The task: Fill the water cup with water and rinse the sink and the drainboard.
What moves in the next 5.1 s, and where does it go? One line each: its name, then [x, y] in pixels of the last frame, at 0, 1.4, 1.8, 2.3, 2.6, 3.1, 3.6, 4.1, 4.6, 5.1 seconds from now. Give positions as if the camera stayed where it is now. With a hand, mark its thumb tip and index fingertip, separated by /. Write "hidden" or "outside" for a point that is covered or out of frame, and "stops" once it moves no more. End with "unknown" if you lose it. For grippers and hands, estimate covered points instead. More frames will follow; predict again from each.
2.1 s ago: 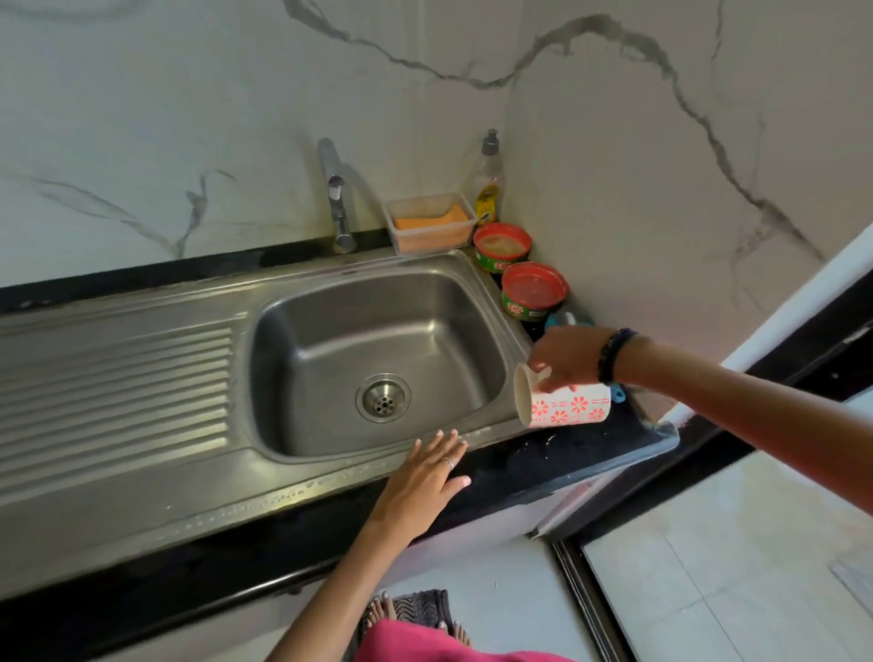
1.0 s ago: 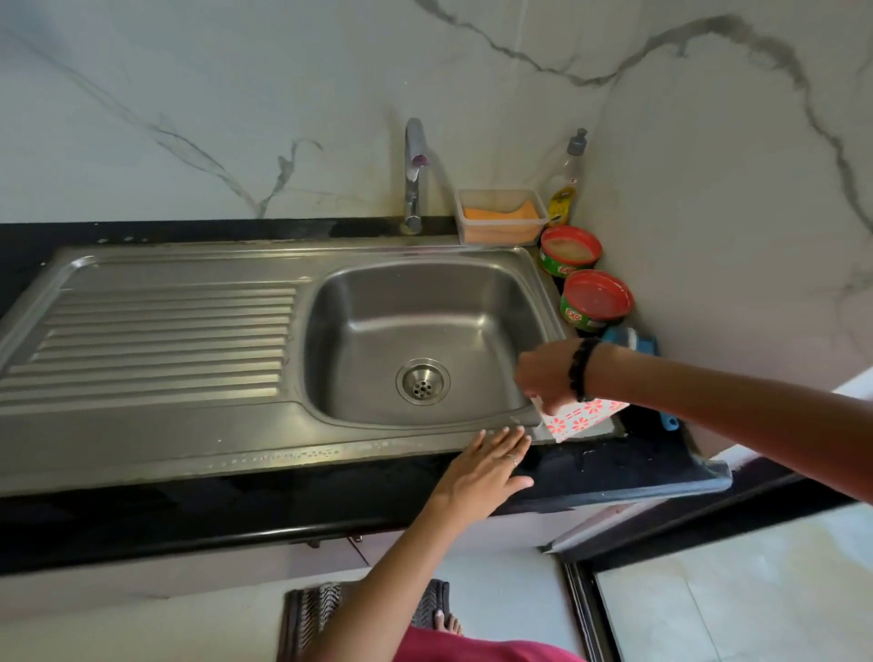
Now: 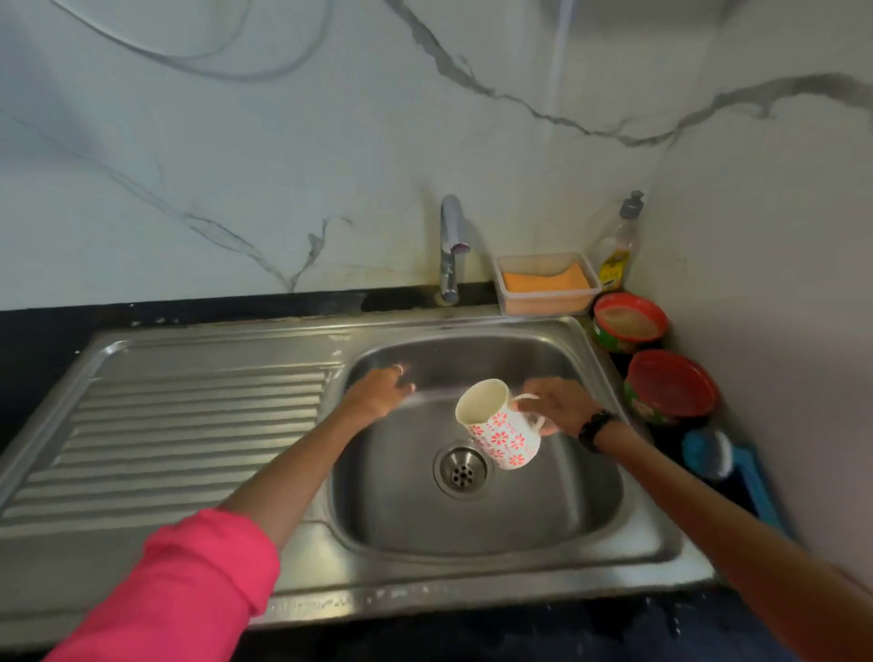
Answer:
left hand: [415, 387]/[405, 367] [441, 290]/[445, 303] stops
right hand: [512, 405]/[521, 412] [470, 368]/[481, 375] [470, 359]/[489, 374] [466, 363]/[481, 380] [464, 362]/[480, 377] [474, 379]/[483, 386] stops

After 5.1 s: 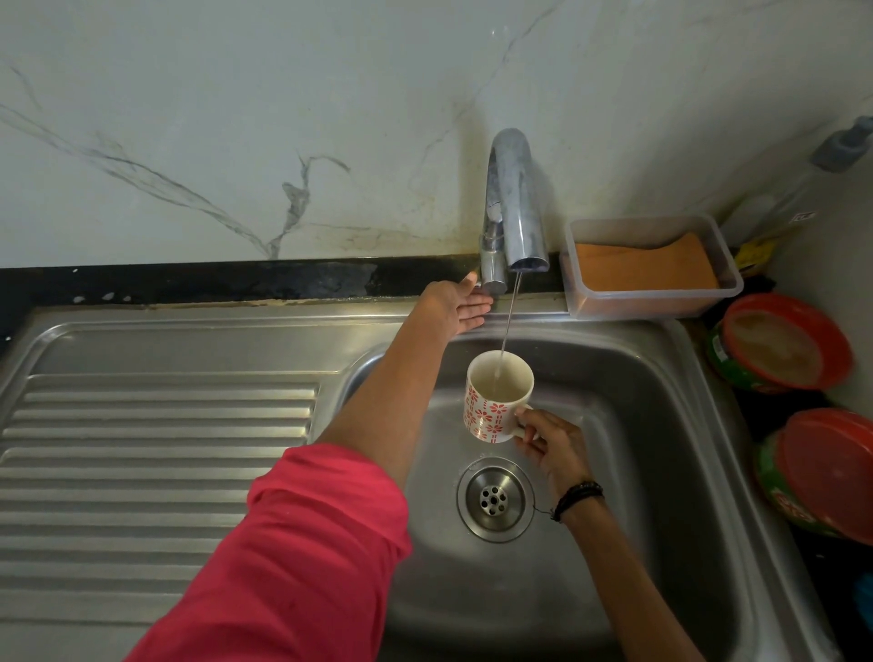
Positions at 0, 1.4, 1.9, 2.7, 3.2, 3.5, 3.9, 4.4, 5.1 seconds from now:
left hand: [478, 280]/[485, 297] [479, 278]/[484, 296] [479, 279]/[478, 300] [478, 277]/[478, 299] [478, 276]/[480, 296] [478, 269]/[474, 284] [482, 311]/[485, 322] outside outside
right hand: [516, 411]/[529, 435] [510, 410]/[519, 433] [519, 405]/[523, 429] [522, 413]/[525, 437] [511, 406]/[519, 432] [515, 397]/[529, 425] [559, 478]/[555, 494] outside outside

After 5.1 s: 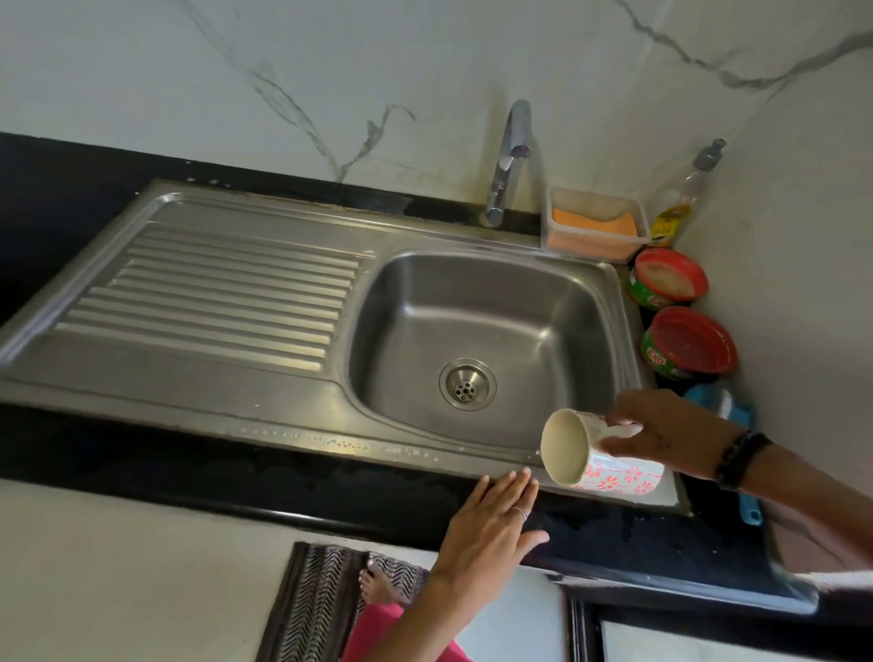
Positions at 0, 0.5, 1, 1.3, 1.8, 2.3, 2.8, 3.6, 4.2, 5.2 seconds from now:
left hand: [548, 538]/[533, 518] [455, 490]/[444, 490] [429, 512]/[413, 464] [389, 486]/[380, 484] [318, 496]/[331, 432] [283, 469]/[294, 440] [182, 451]/[209, 389] [220, 362]/[216, 323] [316, 386]/[311, 341] [312, 366]/[325, 329]
right hand: [590, 439]/[594, 425] [479, 419]/[483, 396] [503, 397]/[526, 411] [408, 413]/[417, 388] [387, 357]/[399, 372] [275, 396]/[292, 374] [299, 361]/[317, 365] [290, 310]/[303, 321] [349, 325]/[360, 337] [334, 322]/[336, 327]

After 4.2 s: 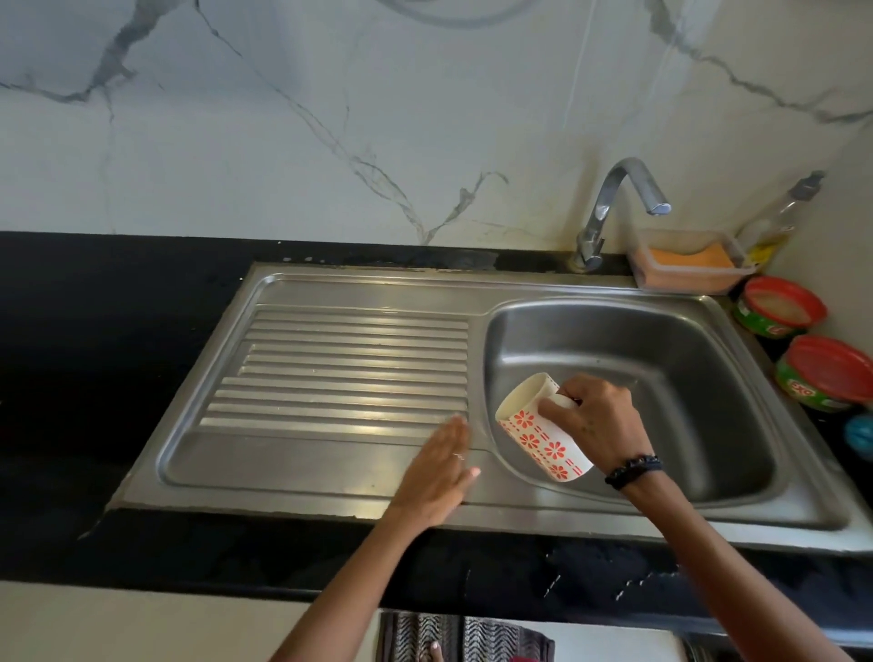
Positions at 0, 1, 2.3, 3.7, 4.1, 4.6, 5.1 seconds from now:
left hand: [477, 458]/[459, 411] [488, 441]/[467, 396] [593, 247]/[580, 259] [579, 259]/[576, 267] stops
right hand: [539, 399]/[553, 410] [526, 398]/[528, 403] [625, 337]/[643, 342] [608, 351]/[607, 351] [609, 355]/[609, 357] [611, 352]/[617, 359] [608, 352]/[610, 357]

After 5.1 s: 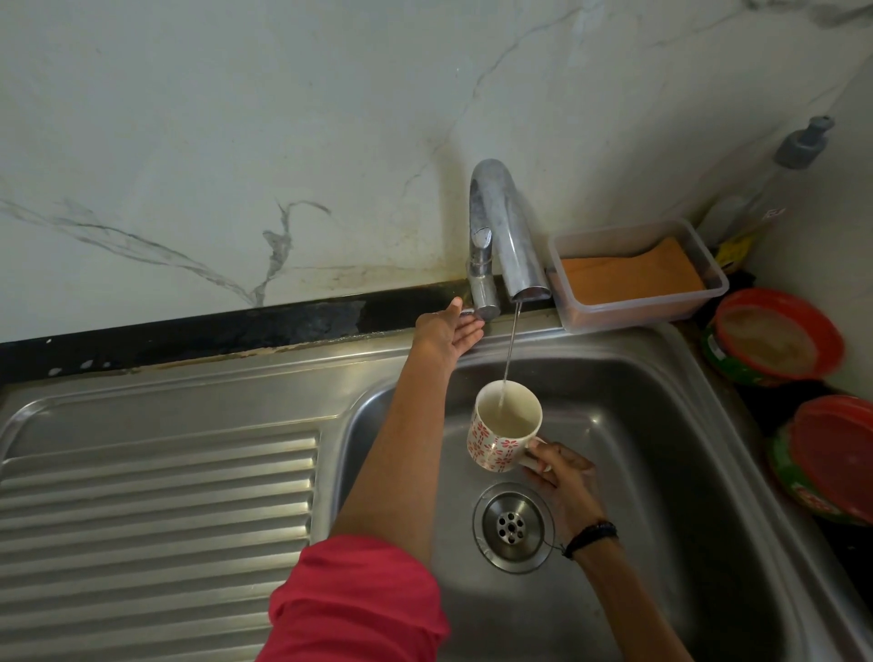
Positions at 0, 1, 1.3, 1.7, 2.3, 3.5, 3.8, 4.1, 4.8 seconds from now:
left hand: [466, 306]/[468, 315] [466, 306]/[469, 315] [466, 305]/[471, 317] [464, 306]/[473, 317] [470, 299]/[466, 306] [475, 544]/[474, 495] [445, 537]/[440, 521] [433, 569]/[426, 551] [519, 317]/[490, 315]
right hand: [527, 444]/[528, 458] [526, 441]/[535, 449] [528, 438]/[527, 450] [520, 439]/[519, 456] [533, 438]/[534, 463] [596, 466]/[596, 476] [516, 532]/[534, 557] [573, 457]/[561, 468] [538, 497]/[537, 497]

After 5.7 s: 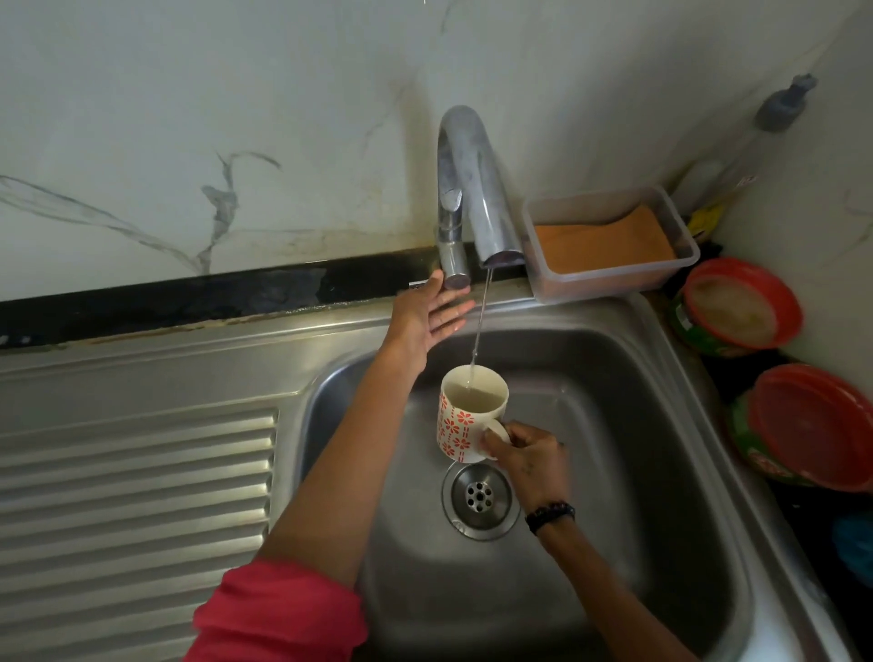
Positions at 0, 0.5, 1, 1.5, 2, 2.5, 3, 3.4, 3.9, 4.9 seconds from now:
right hand: [482, 435]/[493, 459] [487, 432]/[495, 451] [494, 422]/[505, 398] [485, 424]/[495, 400] [489, 418]/[493, 403] [486, 421]/[492, 404] [487, 425]/[489, 412] [490, 426]/[491, 413] [493, 430]/[500, 408] [493, 428]/[495, 415]

